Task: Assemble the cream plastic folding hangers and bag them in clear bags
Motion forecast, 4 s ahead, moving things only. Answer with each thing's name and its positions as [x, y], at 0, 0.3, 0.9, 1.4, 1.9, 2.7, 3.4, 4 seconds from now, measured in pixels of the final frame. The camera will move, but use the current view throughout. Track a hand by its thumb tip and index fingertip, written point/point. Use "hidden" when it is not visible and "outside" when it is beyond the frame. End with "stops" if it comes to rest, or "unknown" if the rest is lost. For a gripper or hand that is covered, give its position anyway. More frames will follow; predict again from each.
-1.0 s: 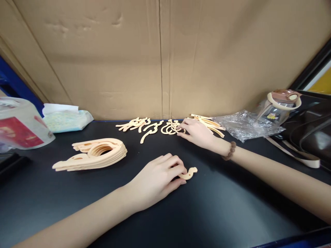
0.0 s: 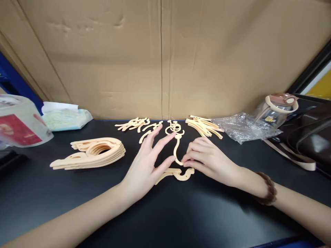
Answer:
cream plastic hanger hook: [176, 151] [175, 161] [172, 169] [171, 171] [171, 172] [170, 173] stops
curved cream hanger arm: [204, 125] [204, 125] [204, 125] [204, 125] [204, 125] [203, 125] [200, 119] [205, 127]
curved cream hanger arm: hidden hidden hidden hidden hidden [202, 127] [191, 120] [202, 130]
left hand: [172, 156]/[175, 135] [174, 157]/[175, 144] [172, 150]/[170, 153] [172, 151]/[171, 153] [173, 151]/[171, 154] [174, 153]/[172, 156] stops
right hand: [184, 162]/[183, 163] [185, 168]/[183, 169] [204, 131]/[203, 129] [207, 128]/[206, 129] [206, 128]/[203, 126] [206, 127]/[203, 128] [201, 128]/[197, 127] [205, 130]/[204, 130]

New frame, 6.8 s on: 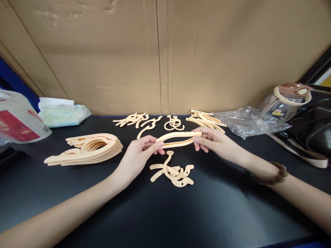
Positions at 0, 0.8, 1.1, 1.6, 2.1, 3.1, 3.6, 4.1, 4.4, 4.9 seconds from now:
left hand: [165, 142]/[163, 148] [164, 140]/[163, 148] [164, 139]/[165, 147] [164, 140]/[164, 151] [164, 140]/[161, 142] [163, 144]/[153, 152] [161, 145]/[154, 151] [161, 145]/[153, 151] [158, 145]/[151, 152] [160, 144]/[156, 148]
right hand: [192, 137]/[192, 141] [192, 139]/[197, 147] [193, 136]/[199, 147] [193, 137]/[198, 147] [193, 138]/[195, 148] [194, 136]/[201, 148] [194, 135]/[201, 148] [195, 134]/[200, 147] [193, 135]/[200, 148] [192, 137]/[194, 146]

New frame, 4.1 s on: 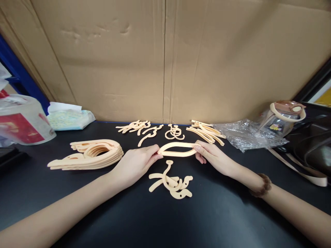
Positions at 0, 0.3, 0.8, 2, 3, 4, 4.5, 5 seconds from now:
curved cream hanger arm: [178, 145] [177, 145] [177, 145] [180, 149] [200, 143] [181, 165] [178, 157] [174, 154]
curved cream hanger arm: [178, 154] [177, 154] [177, 154] [177, 162] [180, 163] [181, 171] [177, 161] [173, 159]
left hand: [162, 154]/[154, 160] [159, 154]/[152, 161] [161, 152]/[156, 157] [158, 153]/[160, 153] [161, 156]/[162, 158] [161, 163]/[171, 156] [162, 157]/[164, 155] [160, 157]/[164, 152]
right hand: [195, 145]/[200, 158] [194, 146]/[200, 159] [192, 147]/[194, 156] [195, 144]/[191, 148] [197, 142]/[201, 144] [189, 167]/[182, 167] [192, 159]/[186, 151] [183, 185]/[178, 173]

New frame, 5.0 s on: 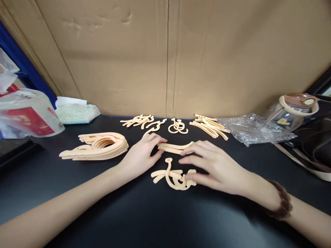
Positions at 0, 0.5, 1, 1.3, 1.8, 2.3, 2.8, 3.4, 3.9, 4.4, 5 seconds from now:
cream plastic hanger hook: [168, 177] [168, 174] [198, 133] [206, 147] [206, 145] [195, 141] [192, 145] [194, 151] [196, 149] [196, 146] [192, 151]
curved cream hanger arm: [177, 147] [175, 146] [174, 147] [172, 154] [170, 150] [170, 165] [164, 152] [160, 164] [155, 158] stops
curved cream hanger arm: [175, 151] [175, 149] [175, 152] [172, 158] [166, 156] [170, 170] [167, 169] [167, 169] [167, 169] hidden hidden
left hand: [162, 149]/[166, 144] [159, 145]/[164, 143] [168, 155]/[169, 153] [172, 160]/[166, 156] [167, 156]/[170, 155] [173, 162]/[175, 159] [166, 147]/[165, 154] [178, 166]/[177, 162] [179, 165]/[174, 162] [180, 167]/[174, 169] [180, 171]/[174, 172]
right hand: [185, 175]/[180, 164] [178, 191]/[178, 182] [210, 131]/[205, 137] [204, 130]/[201, 142] [209, 127]/[200, 142] [196, 138]/[189, 136] [193, 144]/[200, 147] [192, 145]/[192, 132] [185, 154]/[183, 156] [189, 152]/[187, 146] [186, 158]/[182, 148]

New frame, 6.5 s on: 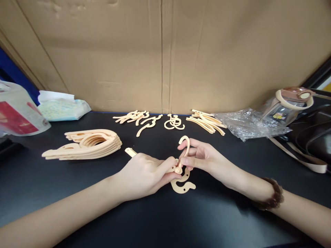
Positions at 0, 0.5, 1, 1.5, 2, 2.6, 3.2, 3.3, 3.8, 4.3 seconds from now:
cream plastic hanger hook: [187, 150] [184, 153] [183, 153] [185, 153] [189, 151] [188, 141] [171, 116] [171, 117] [175, 127] [177, 135]
curved cream hanger arm: [151, 161] [151, 164] [150, 164] [150, 162] [149, 160] [149, 157] [144, 140] [144, 140] [154, 153] [153, 165]
curved cream hanger arm: hidden hidden hidden hidden hidden hidden [164, 155] [170, 145] [204, 133] [191, 157]
left hand: [179, 174]/[170, 172] [174, 175]/[170, 176] [174, 176]/[170, 176] [175, 174]/[169, 174] [174, 170]/[169, 172] [176, 163]/[169, 161] [155, 136]/[158, 136] [155, 136]/[157, 135] [169, 149]/[172, 149] [171, 153]/[177, 154]
right hand: [180, 159]/[179, 150] [176, 163]/[179, 154] [177, 164]/[180, 155] [177, 163]/[183, 155] [178, 161]/[187, 160] [185, 145]/[183, 144] [183, 150]/[178, 150] [189, 140]/[185, 141] [200, 131]/[202, 135] [181, 159]/[186, 165]

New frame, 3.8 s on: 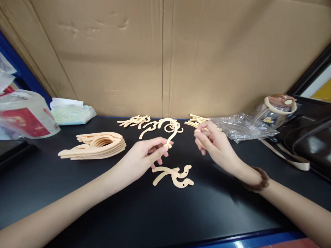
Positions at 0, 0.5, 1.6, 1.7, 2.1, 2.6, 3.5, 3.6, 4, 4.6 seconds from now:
cream plastic hanger hook: [174, 130] [177, 136] [186, 149] [186, 148] [186, 147] [180, 144] [184, 147] [182, 145] [180, 145] [189, 157]
curved cream hanger arm: [157, 152] [156, 162] [151, 163] [149, 163] [147, 163] [153, 163] [147, 168] [148, 168] [148, 163] [148, 163]
curved cream hanger arm: [199, 134] [189, 156] [196, 161] [198, 162] [198, 162] [197, 162] [202, 156] [202, 157] [202, 156] [202, 160]
left hand: [170, 147]/[173, 149] [171, 152]/[176, 153] [174, 162]/[181, 166] [173, 161]/[181, 164] [171, 159]/[177, 163] [173, 159]/[175, 166] [173, 158]/[177, 167] [174, 158]/[176, 168] [176, 157]/[177, 168] [176, 168]/[183, 171]
right hand: [196, 132]/[198, 136] [180, 158]/[185, 164] [182, 167]/[176, 166] [181, 165]/[176, 165] [178, 164]/[179, 169] [178, 161]/[183, 168] [181, 158]/[188, 163] [182, 159]/[189, 165] [181, 161]/[188, 160] [179, 169]/[185, 168]

